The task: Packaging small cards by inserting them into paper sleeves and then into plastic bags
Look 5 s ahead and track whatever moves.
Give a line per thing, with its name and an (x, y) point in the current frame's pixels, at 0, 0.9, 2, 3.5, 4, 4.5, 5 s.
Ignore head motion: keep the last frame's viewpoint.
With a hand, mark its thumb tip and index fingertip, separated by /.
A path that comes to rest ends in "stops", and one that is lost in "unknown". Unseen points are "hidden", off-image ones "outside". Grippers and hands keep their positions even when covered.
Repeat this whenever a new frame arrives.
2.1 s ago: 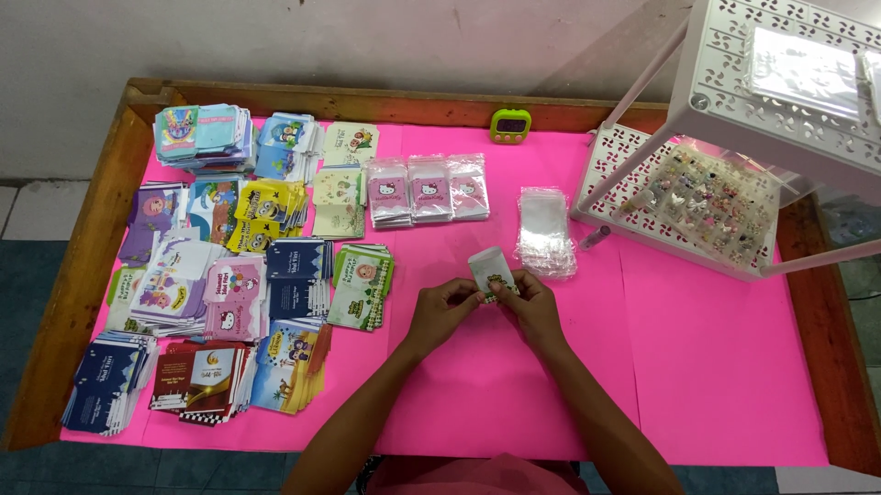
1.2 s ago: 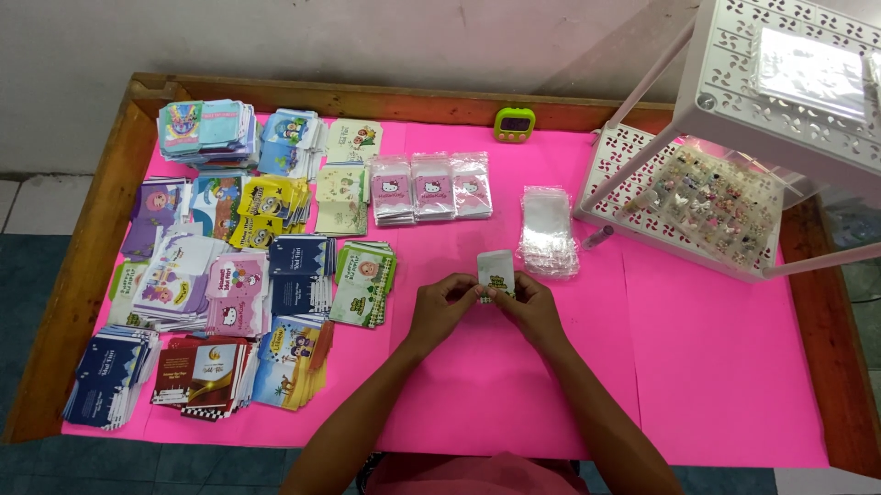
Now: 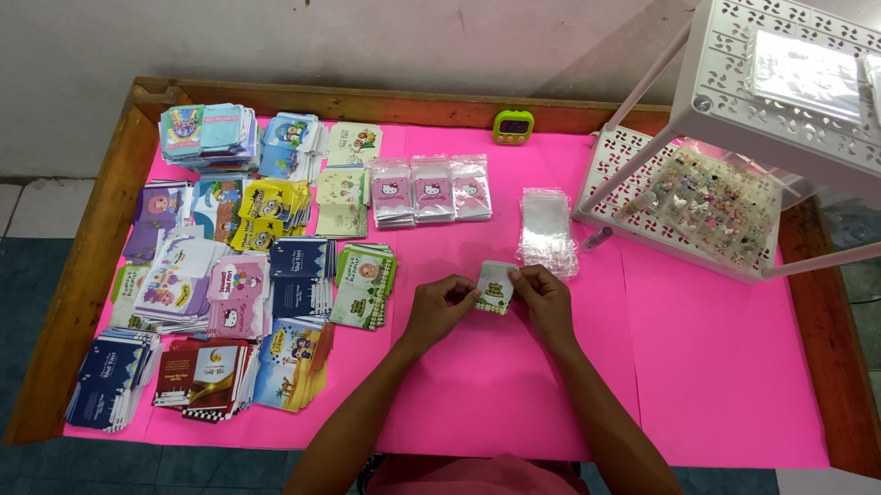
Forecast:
green printed paper sleeve: (496, 287) (484, 281) (488, 288) (482, 296) (472, 318) (467, 310) (477, 285)
left hand: (476, 293)/(476, 290) (465, 287)/(466, 283) (469, 292)/(469, 290) (474, 283)/(471, 266) (474, 289)/(475, 286) (462, 280)/(464, 279) (492, 309)/(491, 306)
right hand: (505, 273)/(503, 277) (493, 302)/(498, 295) (496, 295)/(500, 293) (494, 288)/(487, 283) (483, 299)/(474, 301) (489, 304)/(489, 315) (498, 280)/(488, 292)

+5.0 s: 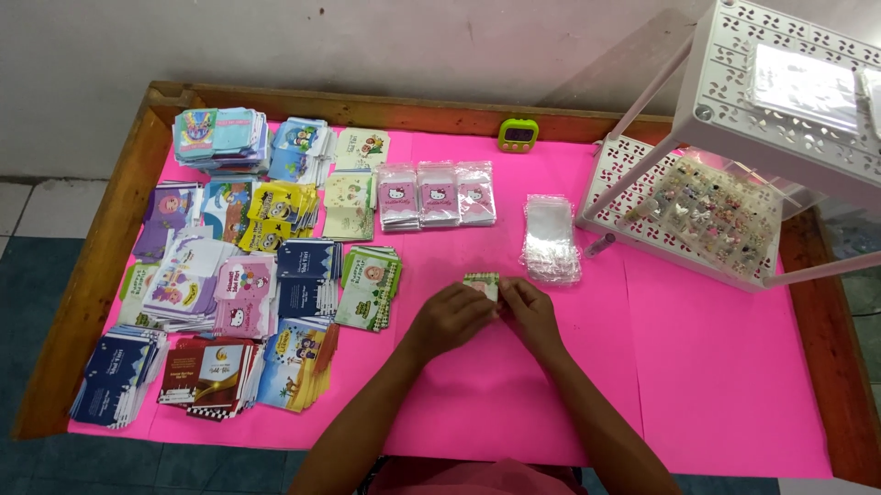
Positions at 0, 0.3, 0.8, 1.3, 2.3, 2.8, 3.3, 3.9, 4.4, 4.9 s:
green printed paper sleeve: (482, 287) (483, 314) (483, 325) (469, 303) (493, 277) (492, 285) (496, 295) (490, 295) (484, 307) (500, 290)
clear plastic bag: (549, 235) (549, 235) (549, 235) (549, 235) (549, 235) (549, 235) (549, 236) (451, 267) (443, 262) (447, 261)
left hand: (497, 311)/(495, 308) (474, 290)/(477, 284) (483, 294)/(480, 294) (459, 271)/(458, 274) (478, 285)/(477, 279) (477, 292)/(473, 282) (475, 286)/(466, 271) (450, 269)/(442, 250) stops
right hand: (502, 283)/(492, 295) (491, 295)/(487, 292) (491, 303)/(486, 310) (499, 306)/(499, 316) (486, 298)/(509, 264) (554, 264)/(554, 252) (545, 264)/(552, 249) (498, 290)/(497, 273) (481, 314)/(490, 290) (501, 287)/(503, 278)

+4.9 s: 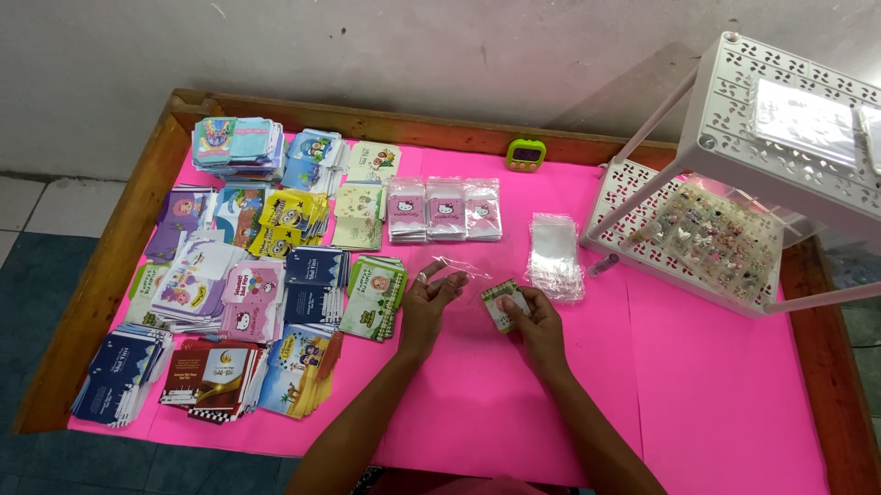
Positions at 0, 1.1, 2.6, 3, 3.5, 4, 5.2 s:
green printed paper sleeve: (505, 305) (479, 295) (489, 288) (487, 287) (483, 301) (493, 288) (501, 226)
clear plastic bag: (454, 274) (459, 276) (494, 294) (496, 294) (488, 303) (493, 292) (501, 226)
left hand: (454, 279)/(447, 263) (458, 281)/(452, 260) (474, 288)/(473, 286) (476, 292)/(474, 291) (464, 289)/(467, 279) (486, 304)/(479, 300) (477, 299)/(480, 295)
right hand: (506, 302)/(508, 293) (494, 312)/(493, 303) (502, 311)/(507, 295) (506, 309)/(511, 300) (502, 314)/(506, 304) (502, 306)/(499, 300) (513, 243)/(516, 241)

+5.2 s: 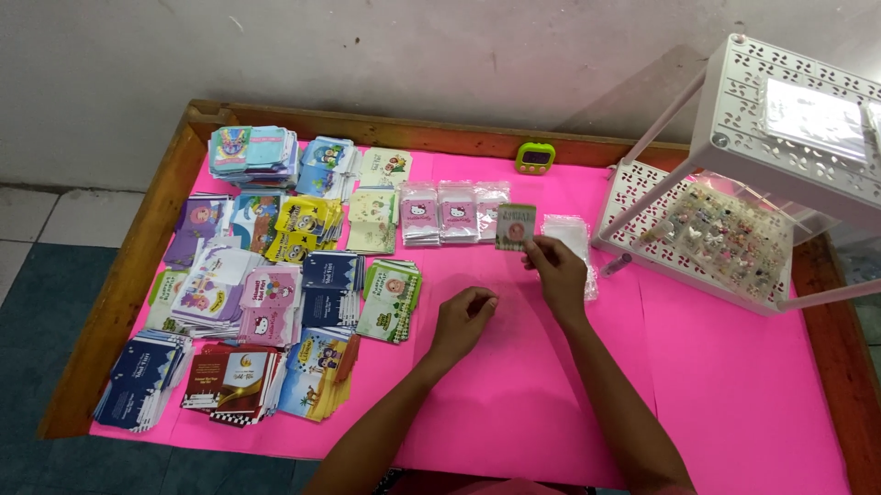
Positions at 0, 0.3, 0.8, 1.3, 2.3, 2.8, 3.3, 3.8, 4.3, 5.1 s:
green printed paper sleeve: (515, 227) (494, 218) stops
clear plastic bag: (515, 227) (494, 213) stops
green printed paper sleeve: (387, 301) (387, 301) (387, 301) (387, 301) (383, 292) (389, 289) (439, 274) (487, 338) (496, 303) (488, 304)
left hand: (493, 300)/(495, 296) (491, 303)/(494, 298) (492, 302)/(496, 298) (454, 281)/(449, 274) (416, 280)/(407, 287) (423, 278)/(408, 289) (425, 270)/(423, 271) (491, 296)/(486, 297) (490, 300)/(476, 276) (476, 285)/(462, 264)
right hand: (528, 244)/(531, 242) (508, 228)/(515, 221) (509, 225)/(514, 220) (492, 325)/(488, 315) (488, 323)/(484, 316) (488, 323)/(485, 315) (501, 308)/(498, 301) (503, 306)/(501, 300) (532, 291)/(533, 287) (542, 287)/(529, 294)

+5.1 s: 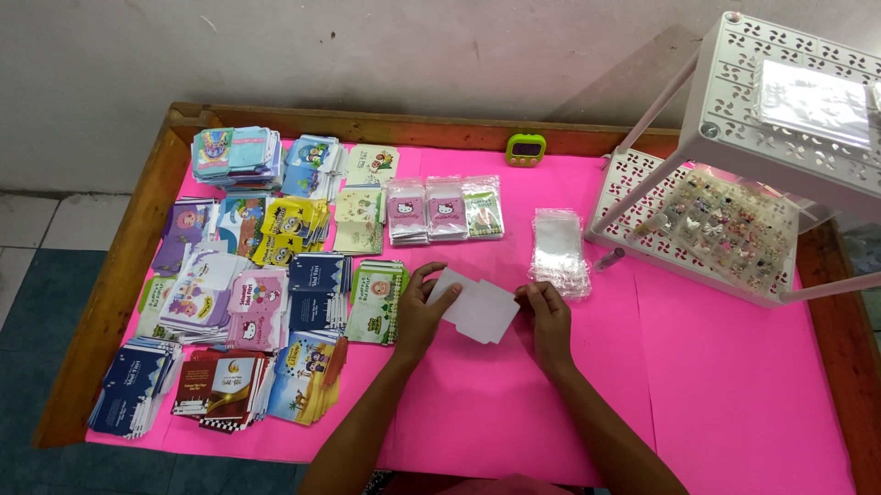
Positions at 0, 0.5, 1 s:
green printed paper sleeve: (474, 305) (486, 315) (484, 324)
left hand: (459, 288)/(446, 266) (472, 298)/(464, 279) (466, 295)/(466, 290)
right hand: (529, 286)/(516, 294) (500, 299)/(499, 297) (504, 299)/(503, 298)

